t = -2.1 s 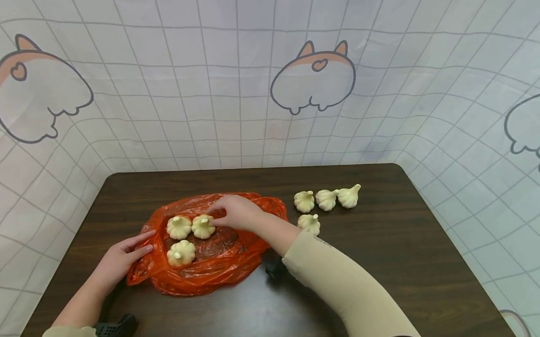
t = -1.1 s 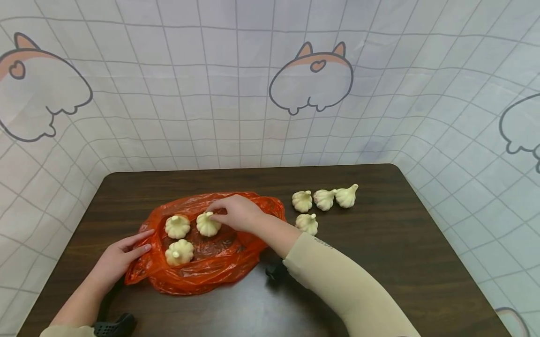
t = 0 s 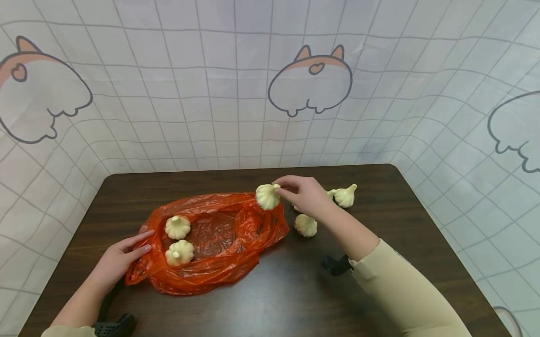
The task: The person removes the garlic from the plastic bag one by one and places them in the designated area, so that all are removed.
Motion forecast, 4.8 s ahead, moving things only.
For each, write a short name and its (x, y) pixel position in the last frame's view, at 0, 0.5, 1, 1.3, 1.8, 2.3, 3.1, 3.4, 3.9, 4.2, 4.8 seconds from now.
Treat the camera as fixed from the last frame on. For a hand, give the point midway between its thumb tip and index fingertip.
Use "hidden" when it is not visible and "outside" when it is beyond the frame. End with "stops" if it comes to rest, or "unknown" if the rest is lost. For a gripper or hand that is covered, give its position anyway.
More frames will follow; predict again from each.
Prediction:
white garlic bulb: (267, 197) (318, 200) (332, 212) (330, 222) (326, 221) (330, 225) stops
right hand: (273, 189) (322, 191) (338, 204) (334, 212) (329, 211) (330, 211) (332, 204) (325, 200) (302, 198) (280, 200) (224, 221)

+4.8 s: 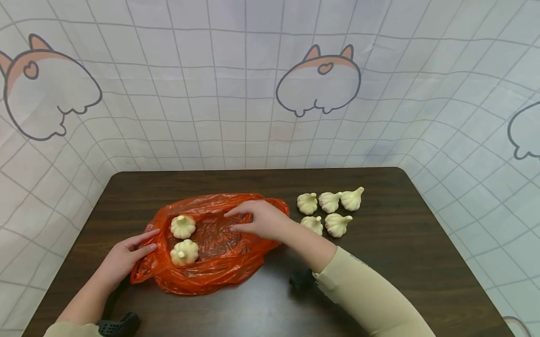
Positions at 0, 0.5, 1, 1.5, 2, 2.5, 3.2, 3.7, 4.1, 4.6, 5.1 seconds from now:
white garlic bulb: (184, 252) (184, 252) (184, 252) (184, 257) (191, 254) (211, 243) (250, 226) (295, 214) (344, 207) (368, 214) (363, 221)
right hand: (229, 221) (194, 247) (183, 255) (187, 249) (196, 241) (213, 227) (253, 211) (301, 202) (348, 195) (370, 202) (364, 208)

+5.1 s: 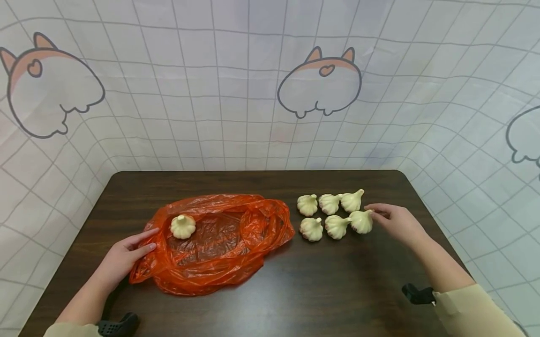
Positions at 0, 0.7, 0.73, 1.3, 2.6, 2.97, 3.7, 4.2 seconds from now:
right hand: (363, 210) (359, 210) (359, 210) (359, 211) (324, 194) (291, 191) (226, 207) (195, 213)

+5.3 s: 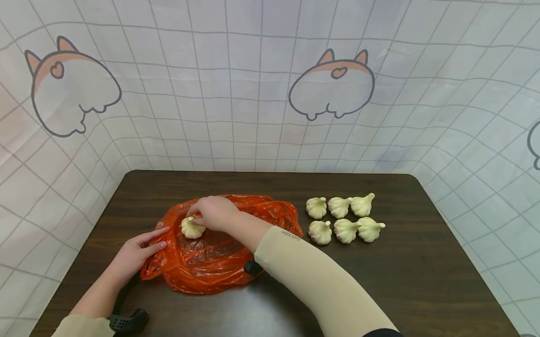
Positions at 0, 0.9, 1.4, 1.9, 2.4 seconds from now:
white garlic bulb: (192, 227) (211, 218) (234, 221) (278, 232) (324, 247)
right hand: (192, 218) (213, 206) (238, 210) (283, 221) (326, 235)

